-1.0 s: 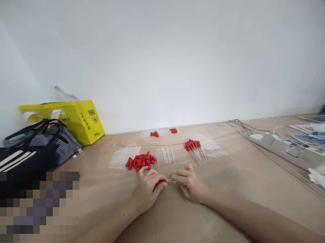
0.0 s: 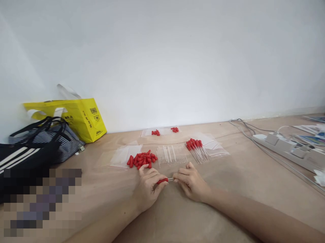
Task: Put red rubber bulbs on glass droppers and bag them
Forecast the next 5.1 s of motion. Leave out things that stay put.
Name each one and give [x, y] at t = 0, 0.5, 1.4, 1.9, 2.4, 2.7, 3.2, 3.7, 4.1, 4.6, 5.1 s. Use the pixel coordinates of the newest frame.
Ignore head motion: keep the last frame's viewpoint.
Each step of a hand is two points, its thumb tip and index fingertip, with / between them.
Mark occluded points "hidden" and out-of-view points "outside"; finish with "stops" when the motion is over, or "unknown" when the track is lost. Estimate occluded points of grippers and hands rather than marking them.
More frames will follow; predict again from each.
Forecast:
red rubber bulb: [162, 181] [163, 181] [199, 144] hidden hidden hidden hidden hidden hidden hidden hidden
glass dropper tube: [172, 180] [172, 180] [205, 151] hidden hidden hidden hidden hidden hidden hidden hidden
red rubber bulb: hidden hidden hidden hidden hidden [159, 174] [160, 174] [159, 176] [160, 183] stops
glass dropper tube: hidden hidden hidden hidden [185, 152] [179, 168] [170, 174] [168, 177] [170, 181] stops
left hand: [166, 181]/[167, 183] [164, 180]/[166, 182] [142, 162]/[143, 160] [150, 149]/[147, 147] unknown
right hand: [178, 179]/[173, 183] [175, 182]/[172, 181] [201, 148]/[202, 149] [187, 152]/[187, 152] [185, 149]/[186, 151] [184, 169]/[181, 170] [176, 177]/[172, 177] [175, 181]/[168, 179] [177, 180]/[171, 182] [174, 181]/[171, 185] [172, 184]/[171, 183]

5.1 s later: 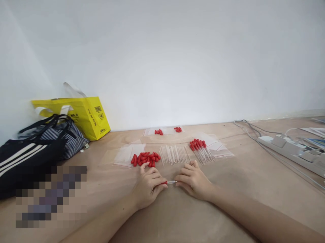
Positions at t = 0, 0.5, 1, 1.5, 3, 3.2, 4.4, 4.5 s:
red rubber bulb: [164, 183] [201, 137] [203, 143] hidden hidden hidden hidden hidden
glass dropper tube: [173, 182] [208, 145] [209, 150] hidden hidden hidden hidden hidden
red rubber bulb: hidden hidden hidden hidden [157, 155] [163, 178] [164, 174] [164, 175]
glass dropper tube: hidden hidden hidden hidden [188, 166] [184, 163] [173, 175] [173, 176]
left hand: [167, 184]/[168, 185] [156, 171]/[157, 160] [155, 171]/[155, 161] [153, 169]/[153, 162] [159, 164]/[164, 162] [156, 180]/[163, 181] [165, 174]/[168, 177] [166, 176]/[168, 177]
right hand: [176, 183]/[175, 182] [206, 146]/[205, 150] [207, 149]/[207, 152] [191, 151]/[192, 153] [192, 167]/[191, 170] [192, 168]/[187, 168] [180, 178]/[174, 178] [180, 178]/[174, 179]

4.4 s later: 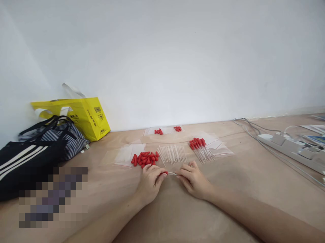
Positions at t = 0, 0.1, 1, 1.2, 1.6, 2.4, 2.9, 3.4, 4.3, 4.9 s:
red rubber bulb: [164, 173] [164, 175] [166, 180] [166, 180] [167, 169] [189, 145] hidden hidden hidden hidden
glass dropper tube: [173, 174] [173, 175] [174, 178] [174, 179] [179, 169] hidden hidden hidden hidden hidden
left hand: [166, 174]/[168, 176] [166, 175]/[168, 176] [169, 180]/[170, 183] [168, 179]/[169, 182] [166, 182]/[167, 168] [161, 177]/[163, 174] [155, 152]/[153, 154] [159, 148]/[157, 153] [165, 176]/[167, 177] [166, 178]/[167, 180]
right hand: [180, 177]/[175, 177] [180, 177]/[174, 178] [181, 179]/[174, 180] [180, 177]/[175, 180] [186, 168]/[181, 169] [193, 152]/[192, 152] [187, 151]/[188, 154] [184, 150]/[185, 151] [182, 176]/[177, 176] [180, 179]/[173, 181]

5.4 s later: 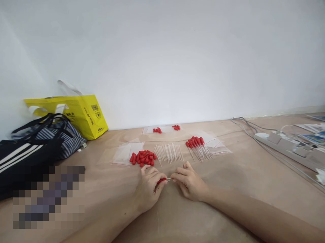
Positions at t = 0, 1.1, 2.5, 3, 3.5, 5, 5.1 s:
red rubber bulb: [162, 180] [184, 143] stops
glass dropper tube: [171, 179] [188, 151] hidden hidden [190, 151] stops
red rubber bulb: hidden hidden hidden [160, 179] [160, 172] [162, 178] [162, 177]
glass dropper tube: hidden hidden hidden [184, 158] [172, 171] [170, 178] [170, 176]
left hand: [166, 181]/[166, 184] [156, 172]/[157, 163] [149, 149]/[146, 155] [162, 181]/[163, 177] [161, 173]/[162, 174] [165, 178]/[166, 181] [165, 178]/[167, 179]
right hand: [177, 179]/[171, 182] [190, 151]/[188, 153] [181, 149]/[183, 152] [189, 160]/[187, 162] [178, 173]/[174, 175] [173, 177]/[170, 180] [173, 177]/[170, 179]

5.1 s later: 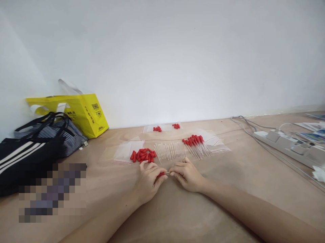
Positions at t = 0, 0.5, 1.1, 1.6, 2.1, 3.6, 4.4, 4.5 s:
red rubber bulb: [161, 174] [165, 163] [185, 141] hidden hidden hidden hidden hidden
glass dropper tube: [169, 173] [174, 166] hidden hidden hidden hidden hidden hidden
red rubber bulb: hidden hidden hidden [152, 154] [161, 169] [161, 176] stops
left hand: [165, 175]/[166, 176] [161, 173]/[161, 161] [148, 161]/[148, 157] [156, 154]/[154, 155] [158, 169]/[162, 163] [165, 175]/[165, 177] stops
right hand: [172, 174]/[169, 176] [177, 166]/[178, 168] [189, 144]/[189, 146] [186, 148]/[186, 150] [184, 148]/[185, 148] [180, 176]/[170, 176] [175, 176]/[169, 177] [174, 176]/[170, 176]

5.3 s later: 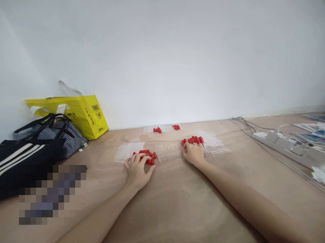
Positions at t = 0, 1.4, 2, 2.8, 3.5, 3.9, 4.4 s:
red rubber bulb: hidden [163, 173] [161, 171] [162, 175] [163, 181] [165, 177] [173, 149]
glass dropper tube: hidden [177, 167] [171, 173] [172, 174] [172, 180] [171, 175] [181, 155]
left hand: [153, 166]/[151, 161] [164, 173]/[166, 173] [164, 171]/[165, 173] [165, 174]/[167, 176] [168, 180]/[169, 182] [167, 176]/[171, 177] [156, 165]/[156, 155]
right hand: [185, 148]/[185, 150] [182, 170]/[178, 170] [177, 177]/[172, 177] [180, 175]/[173, 174] [177, 178]/[174, 182] [175, 178]/[173, 180] [181, 158]/[179, 158]

